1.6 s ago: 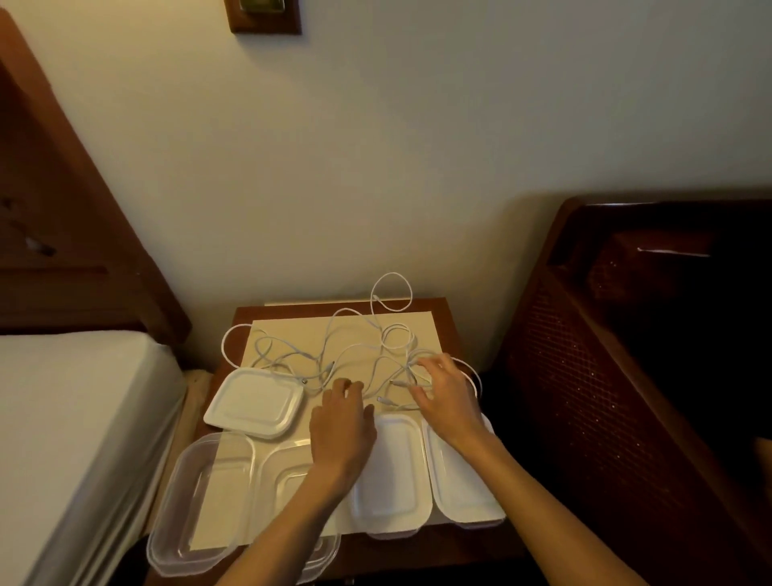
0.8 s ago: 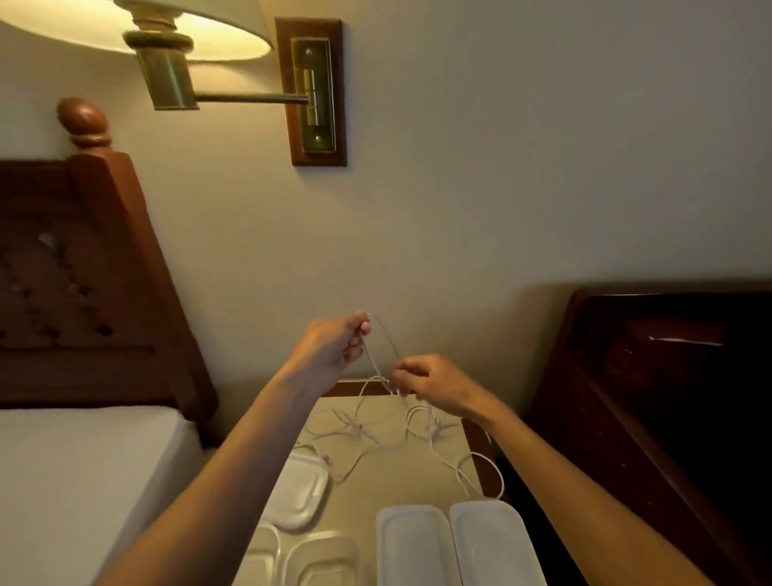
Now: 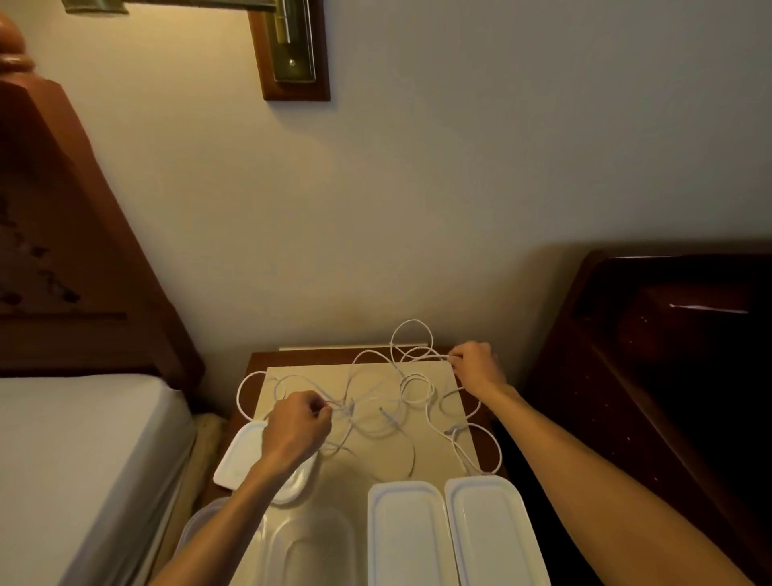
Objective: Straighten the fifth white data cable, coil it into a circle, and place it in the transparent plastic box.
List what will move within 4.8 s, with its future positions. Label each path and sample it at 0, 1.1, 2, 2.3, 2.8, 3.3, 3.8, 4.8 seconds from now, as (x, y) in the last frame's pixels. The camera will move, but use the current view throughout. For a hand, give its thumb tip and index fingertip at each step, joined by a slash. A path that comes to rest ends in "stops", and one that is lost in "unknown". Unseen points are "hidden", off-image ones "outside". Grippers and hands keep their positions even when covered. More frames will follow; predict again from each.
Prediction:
white data cable: (374, 393) (335, 123) (424, 3) outside (430, 179) (367, 227) (413, 198) (436, 194)
left hand: (329, 403)/(332, 409) (321, 153)/(331, 180) outside outside/(324, 84) (425, 292)/(358, 333) (349, 130)/(336, 181) (360, 315)/(318, 345) (248, 214)/(266, 229)
right hand: (451, 356)/(447, 366) (538, 38)/(551, 66) (464, 24)/(412, 63) outside (413, 55)/(378, 108) (401, 139)/(396, 192) (449, 126)/(438, 156) (477, 120)/(506, 148)

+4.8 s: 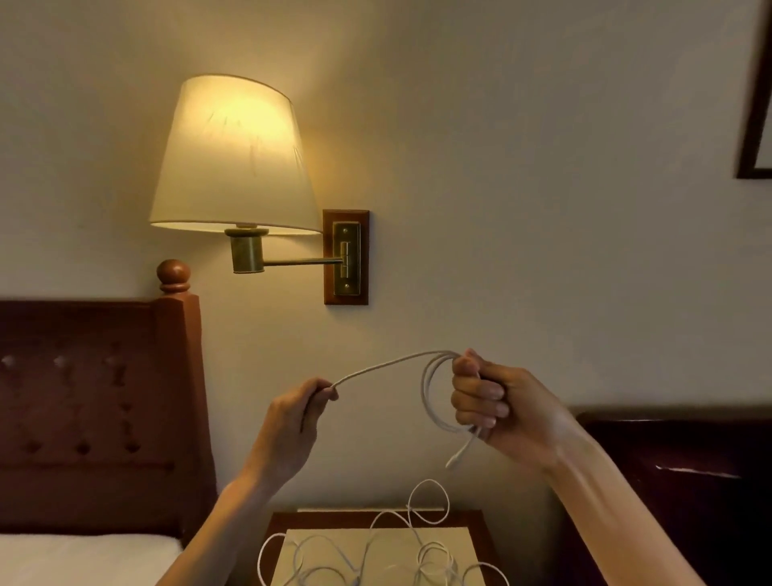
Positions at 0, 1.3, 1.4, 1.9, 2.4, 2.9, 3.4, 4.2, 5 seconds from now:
white data cable: (440, 387) (399, 409) (394, 407) (396, 409) (385, 412) (381, 418) (384, 424) (380, 406) (389, 427)
left hand: (327, 391)/(335, 400) (378, 373)/(393, 407) (368, 367)/(388, 398) (374, 379)/(385, 409) (355, 378)/(364, 416) (358, 382)/(383, 392) (365, 382)/(384, 412) (345, 415)/(356, 402) (397, 443)/(391, 418)
right hand: (458, 354)/(470, 372) (423, 361)/(411, 367) (409, 370)/(401, 371) (431, 373)/(427, 370) (411, 392)/(395, 403) (397, 388)/(379, 408) (402, 399)/(385, 414) (411, 398)/(394, 404) (416, 399)/(397, 420)

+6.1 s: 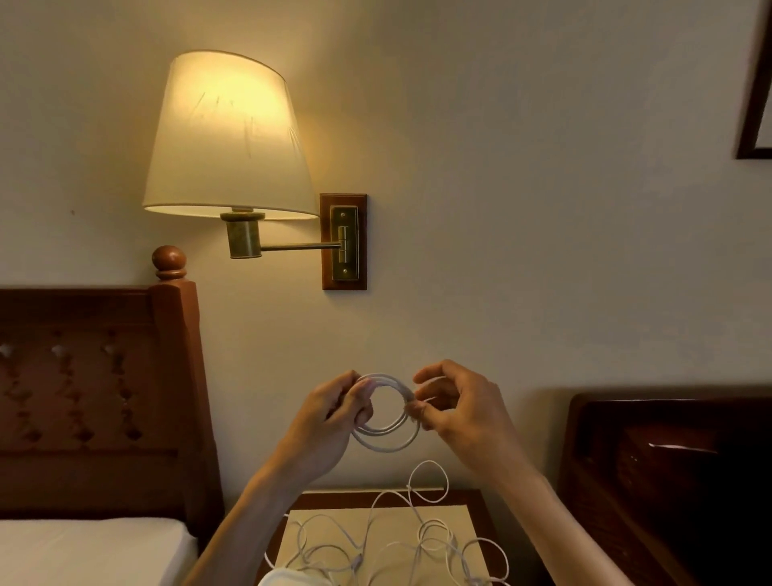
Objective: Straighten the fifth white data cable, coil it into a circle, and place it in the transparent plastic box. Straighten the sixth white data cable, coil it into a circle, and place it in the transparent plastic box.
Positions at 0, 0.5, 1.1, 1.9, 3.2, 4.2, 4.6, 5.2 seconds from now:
white data cable: (385, 408) (390, 411) (385, 418) (386, 409) (416, 416) outside outside outside
left hand: (374, 381)/(374, 409) (377, 376)/(368, 409) (368, 396)/(371, 424) (357, 377)/(354, 407) (379, 397)/(370, 395) outside outside outside
right hand: (404, 405)/(410, 385) (416, 397)/(409, 380) (403, 394)/(397, 393) (407, 427)/(403, 386) (441, 391)/(428, 416) (378, 568)/(365, 573) outside outside

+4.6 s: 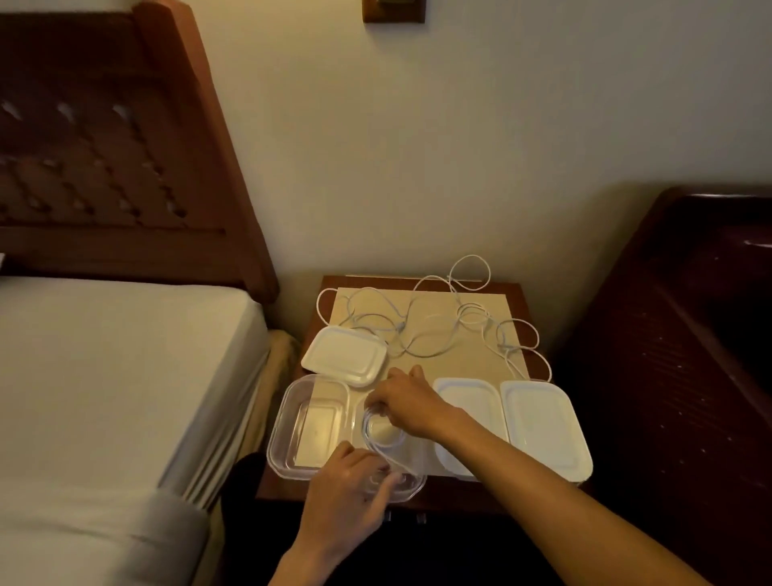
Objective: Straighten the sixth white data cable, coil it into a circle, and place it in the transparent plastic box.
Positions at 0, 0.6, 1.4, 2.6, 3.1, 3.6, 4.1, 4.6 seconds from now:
white data cable: (384, 433) (392, 426) (401, 410) hidden hidden hidden hidden hidden
white data cable: hidden hidden (457, 239) outside outside outside outside (559, 72)
transparent plastic box: (393, 449) (393, 428) (401, 414) hidden hidden hidden hidden hidden
left hand: (400, 476)/(394, 472) (399, 481)/(399, 469) (452, 256)/(458, 236) (372, 73)/(369, 83) outside outside (412, 87)/(408, 126) (574, 58)/(551, 86)
right hand: (386, 400)/(373, 409) (396, 402)/(389, 400) (467, 230)/(464, 247) outside outside outside outside outside/(502, 60)

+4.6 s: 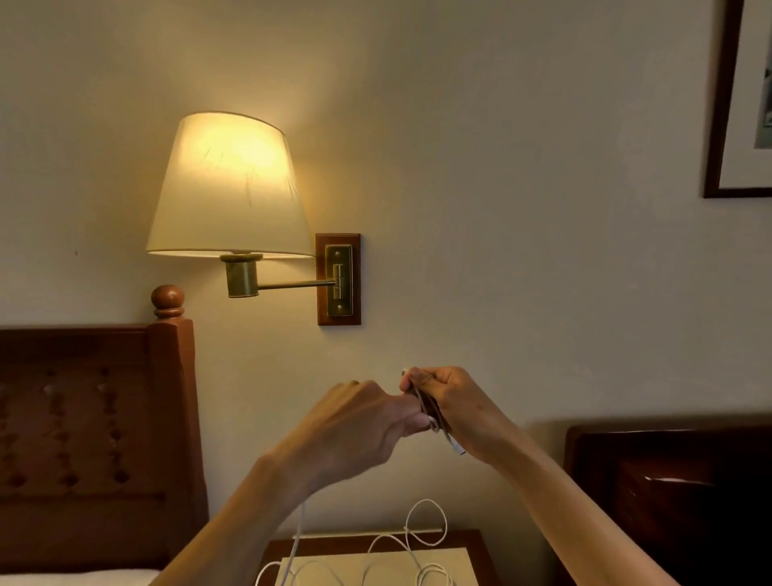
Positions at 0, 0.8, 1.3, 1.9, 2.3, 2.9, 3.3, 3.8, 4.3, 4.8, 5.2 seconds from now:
white data cable: (428, 411) (438, 391) (416, 414) (424, 417) (424, 408) (417, 429) (404, 435) (383, 425) (376, 408) (369, 407) (361, 397)
left hand: (429, 414)/(425, 419) (327, 416)/(326, 433) (437, 442)/(425, 451) (354, 376)/(343, 389) (333, 441)/(341, 455) (397, 402)/(401, 379) (391, 390)/(390, 436) (367, 389)/(369, 433) (351, 375)/(354, 420) (337, 368)/(346, 402) (325, 373)/(341, 405)
right hand: (414, 367)/(395, 398) (450, 362)/(457, 366) (406, 378)/(395, 407) (436, 384)/(442, 403) (440, 372)/(445, 388) (413, 387)/(418, 421) (405, 388)/(401, 422) (426, 391)/(416, 399) (397, 415)/(397, 404) (402, 455)/(413, 422) (385, 504)/(379, 513)

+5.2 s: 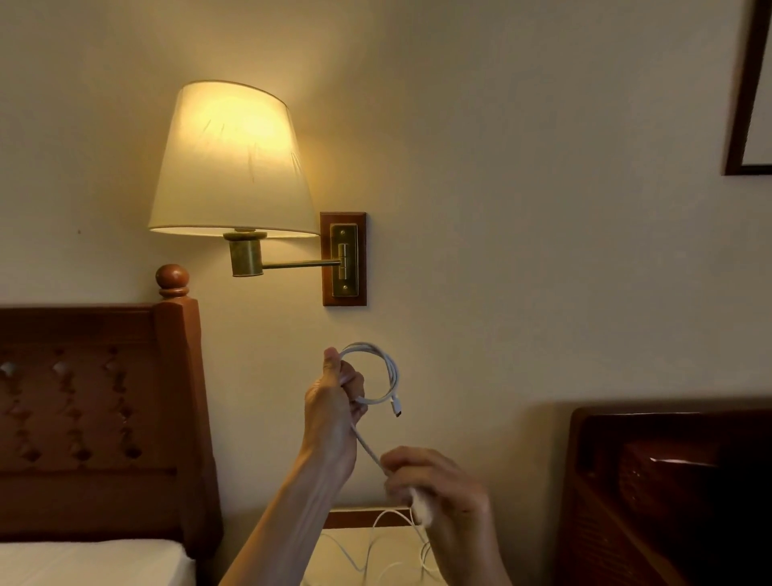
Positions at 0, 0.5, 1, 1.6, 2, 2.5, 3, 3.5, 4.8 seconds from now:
white data cable: (368, 376) (395, 400) (393, 403) (400, 411) (412, 422) (398, 464) outside outside outside
left hand: (331, 351)/(348, 383) (365, 365)/(364, 405) (369, 368)/(384, 408) (388, 384)/(384, 373) (369, 378)/(366, 381) (373, 431)/(384, 465) outside outside outside
right hand: (393, 481)/(386, 489) (443, 403)/(429, 401) (418, 380)/(397, 376) (421, 388)/(402, 392) (430, 400)/(410, 395) (411, 440)/(392, 428) outside outside outside

